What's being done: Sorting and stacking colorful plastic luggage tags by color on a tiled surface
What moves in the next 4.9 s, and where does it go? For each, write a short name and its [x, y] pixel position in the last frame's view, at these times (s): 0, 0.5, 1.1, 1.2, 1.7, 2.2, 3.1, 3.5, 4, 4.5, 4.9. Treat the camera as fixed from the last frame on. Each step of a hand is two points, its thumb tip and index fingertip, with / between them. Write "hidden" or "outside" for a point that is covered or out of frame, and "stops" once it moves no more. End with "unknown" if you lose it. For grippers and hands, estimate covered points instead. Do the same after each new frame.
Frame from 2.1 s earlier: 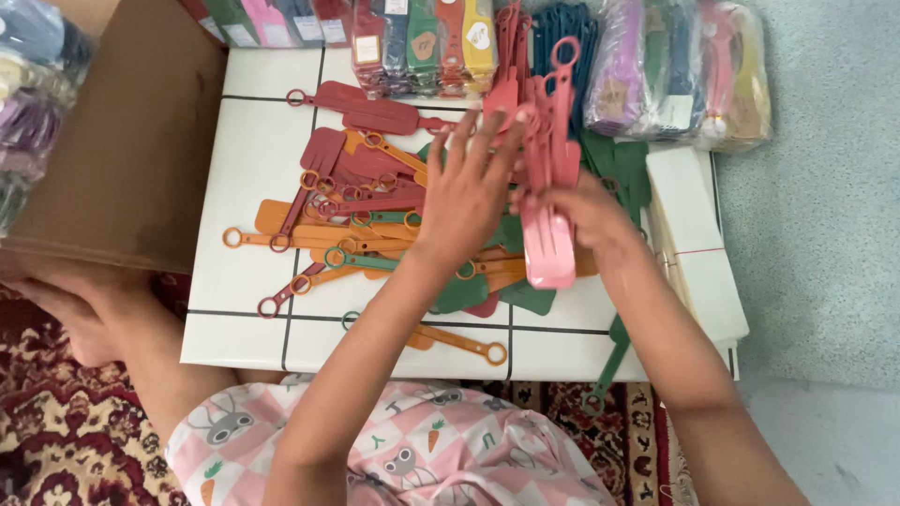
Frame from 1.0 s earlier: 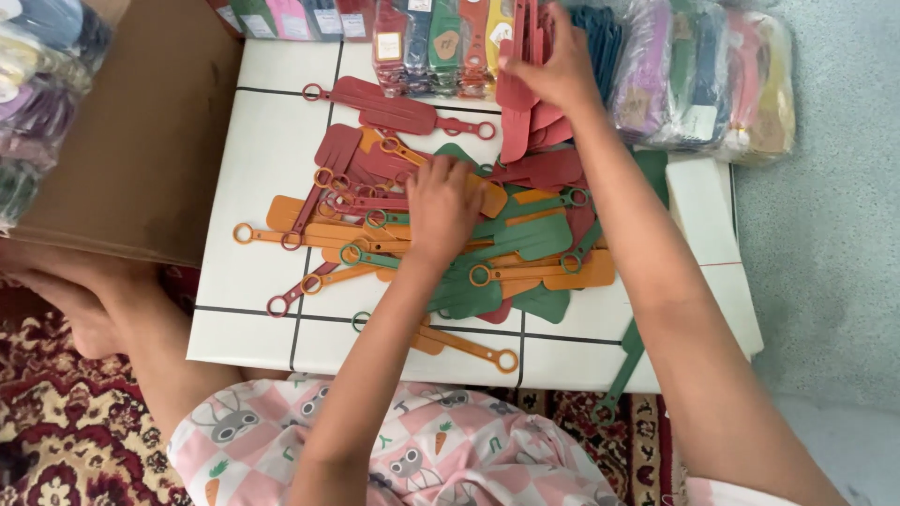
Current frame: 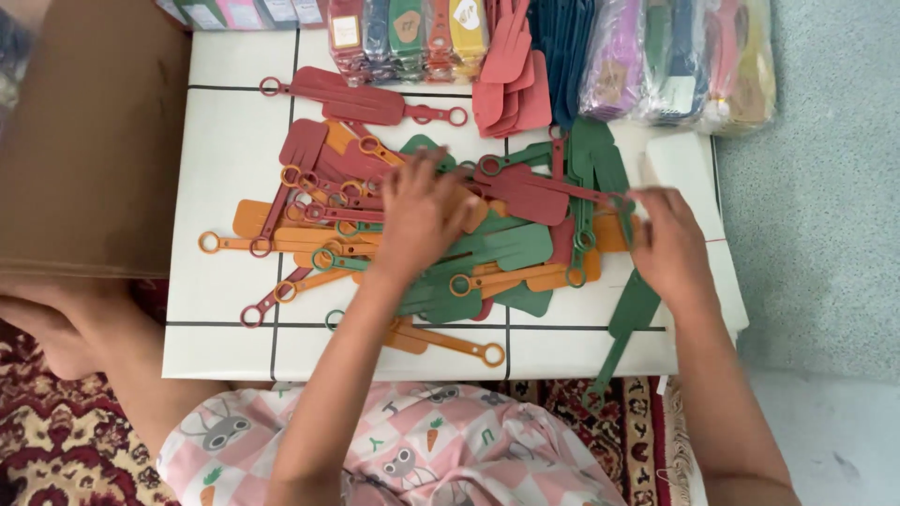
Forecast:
green luggage tag: [627, 320] [607, 337] [588, 203] [555, 191] [592, 210] [601, 217] [618, 229] [586, 180] [595, 187] [605, 194] [613, 200]
dark red luggage tag: [380, 107] [380, 107] [380, 107] [380, 107] [366, 104] [399, 120] [432, 179] stops
maroon luggage tag: [534, 197] [534, 197] [534, 197] [534, 197] [534, 197] [534, 197] [534, 197] [534, 197] [541, 194] [511, 148] [457, 184]
left hand: [474, 204]/[467, 174] [364, 163]/[352, 137] [408, 335]/[415, 256] [399, 315]/[390, 240] [333, 256]/[299, 224] [395, 342]/[389, 230] [446, 260]/[436, 199] [430, 242]/[433, 208] [376, 189]/[390, 174] [407, 244]/[410, 219] [407, 199]/[412, 199]
right hand: [641, 227]/[629, 195] [605, 350]/[605, 325] [594, 215]/[595, 190] [568, 191]/[561, 165] [368, 125]/[383, 87] [445, 150]/[447, 121] [591, 208]/[589, 194] [576, 190]/[572, 166] [554, 198]/[550, 180] [564, 159]/[572, 127] [503, 186]/[501, 174]

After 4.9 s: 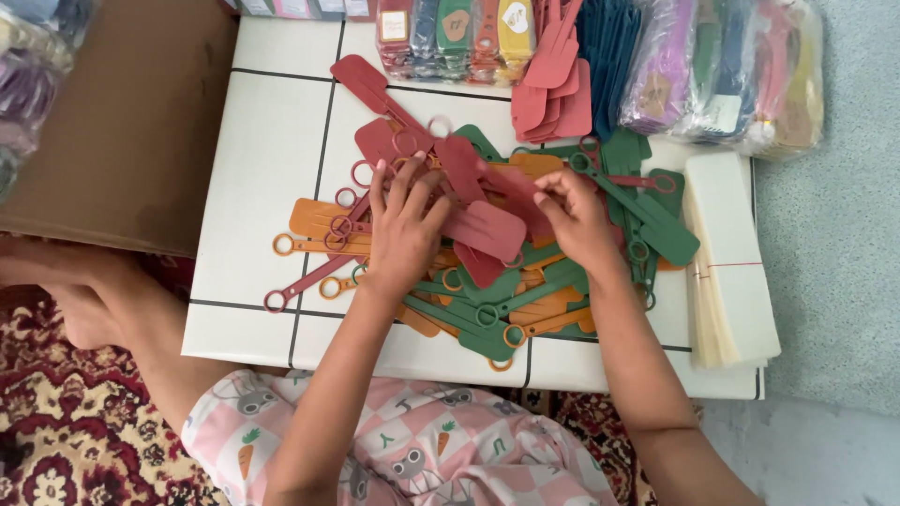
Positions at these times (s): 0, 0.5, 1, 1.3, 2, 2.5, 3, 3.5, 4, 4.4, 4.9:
bunch of green luggage tags: hidden hidden [625, 165] [616, 156] [634, 149] [632, 174] [628, 173] [666, 187] [626, 155] [680, 167] [656, 173]
dark red luggage tag: [464, 171] [464, 171] [464, 171] [501, 196] [491, 198] [469, 200] [457, 147] [457, 147] [457, 147] hidden hidden
maroon luggage tag: [506, 186] [541, 217] [493, 205] [514, 226] stops
left hand: [443, 198]/[448, 199] [486, 193]/[513, 180] [389, 192]/[412, 171] [479, 171]/[486, 160] [486, 175]/[500, 153] [504, 151]/[510, 145] [495, 140]/[513, 132] [520, 184]/[523, 159] [595, 183]/[621, 143] [457, 170]/[481, 151] [460, 145]/[460, 131]
right hand: [536, 194]/[535, 182] [526, 204]/[516, 176] [625, 197]/[636, 178] [603, 181]/[615, 163] [632, 161]/[636, 156] [646, 147]/[677, 131] [635, 153]/[653, 133] [679, 146]/[664, 143] [602, 160]/[613, 141] [714, 148]/[694, 151] [709, 148]/[682, 148]

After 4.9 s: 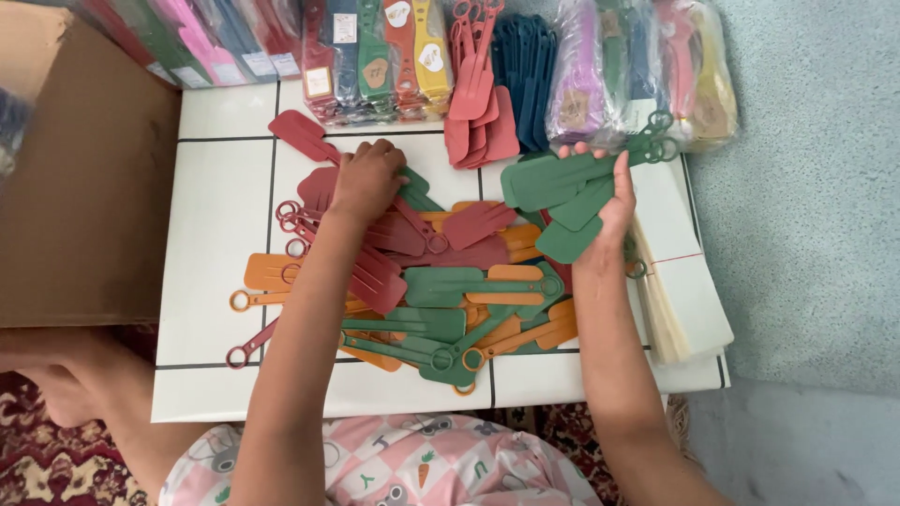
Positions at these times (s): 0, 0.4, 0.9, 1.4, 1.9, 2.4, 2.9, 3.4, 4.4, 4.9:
bunch of green luggage tags: [579, 183] [575, 187] [552, 203] [495, 189] [400, 212] [421, 214] [491, 261] [425, 233] [297, 256] [372, 276]
orange luggage tag: [509, 281] [509, 281] [509, 281] [509, 281] [509, 281] [509, 281] hidden hidden hidden [404, 275]
left hand: [401, 179]/[399, 166] [398, 191]/[406, 158] [486, 213]/[484, 191] [527, 233]/[477, 165] [392, 179]/[394, 187] [420, 177]/[428, 180] [479, 182]/[504, 199] [418, 193]/[417, 178] [252, 205]/[285, 202] [361, 227]/[378, 229]
right hand: [623, 153]/[597, 156] [622, 154]/[592, 153] [602, 165]/[555, 152] [487, 240]/[475, 204] [578, 241]/[574, 189] [573, 200]/[583, 202] [517, 272]/[458, 235] [581, 217]/[607, 182] [481, 298]/[473, 264] [461, 258]/[482, 242]

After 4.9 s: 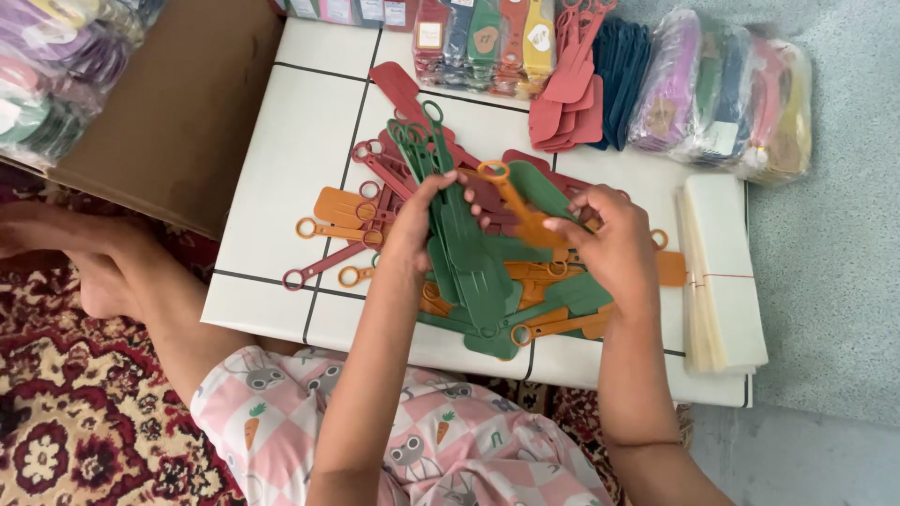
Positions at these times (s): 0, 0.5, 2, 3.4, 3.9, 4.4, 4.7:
bunch of green luggage tags: [453, 225] [410, 203] [412, 283] [415, 189] [479, 209] [427, 212] [409, 203]
orange luggage tag: [526, 214] [528, 177] stops
left hand: [456, 175]/[469, 182] [433, 152]/[424, 163] [429, 308]/[415, 277] [418, 219]/[407, 190] [514, 206]/[495, 197] [446, 219]/[430, 171] [422, 226]/[420, 187]
right hand: [548, 224]/[572, 212] [547, 230]/[550, 217] [476, 242]/[471, 211] [540, 260]/[530, 210] [510, 131]/[505, 139] [437, 197]/[415, 133] [408, 232]/[404, 120]

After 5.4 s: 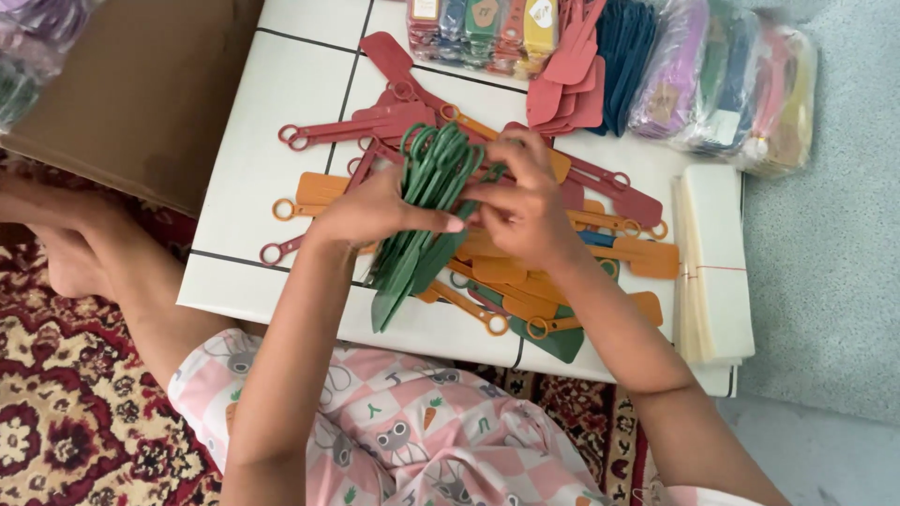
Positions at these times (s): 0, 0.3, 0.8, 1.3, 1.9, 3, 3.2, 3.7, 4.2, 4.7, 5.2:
bunch of green luggage tags: [422, 218] [453, 205] [402, 201] [433, 242] [421, 294] [417, 263] [414, 249] [405, 246] [420, 271] [434, 264] [410, 204]
small bunch of green luggage tags: hidden hidden hidden [511, 244] [531, 221] [550, 265] [565, 256] [569, 246] [613, 168] [574, 157] [553, 101]
left hand: [468, 223]/[467, 195] [484, 208]/[481, 180] [436, 193]/[421, 177] [466, 226]/[452, 215] [460, 310]/[463, 272] [437, 281]/[453, 253] [436, 262]/[453, 232] [432, 274]/[436, 247] [464, 278]/[470, 275] [481, 271]/[483, 263] [435, 243]/[449, 199]
right hand: [473, 191]/[464, 195] [540, 193]/[571, 142] [519, 278]/[524, 237] [533, 254]/[526, 253] [531, 236]/[537, 221] [506, 274]/[513, 263] [523, 261]/[531, 249] [529, 255]/[537, 234] [598, 177]/[605, 166] [570, 173]/[572, 163] [557, 123]/[557, 130]

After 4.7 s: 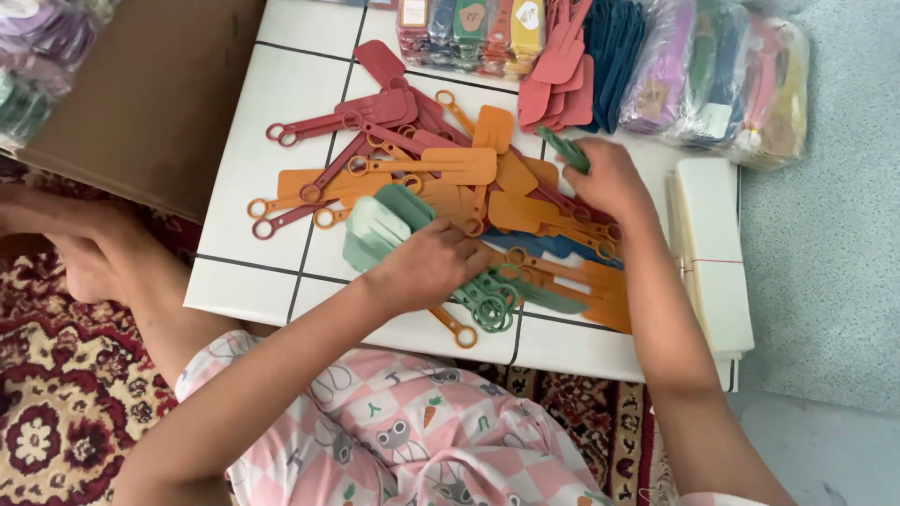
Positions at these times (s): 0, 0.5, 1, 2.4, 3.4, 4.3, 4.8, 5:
bunch of green luggage tags: [429, 260] [403, 201] [467, 176] [631, 104] [573, 137] [604, 154] [622, 159] [622, 159]
small bunch of green luggage tags: [568, 152] [546, 97] hidden hidden hidden hidden hidden hidden
left hand: [476, 266]/[477, 258] [428, 239]/[440, 196] [481, 215]/[514, 175] [584, 151]/[562, 144] [559, 181]/[548, 135] [426, 161]/[410, 145] [346, 169]/[342, 145] [360, 181]/[345, 142]
right hand: [564, 167]/[566, 158] [550, 118]/[551, 126] [554, 241]/[522, 191] [606, 132]/[623, 92] [547, 169]/[558, 130] [569, 166]/[580, 137] [543, 164]/[519, 143] [480, 155]/[488, 147]

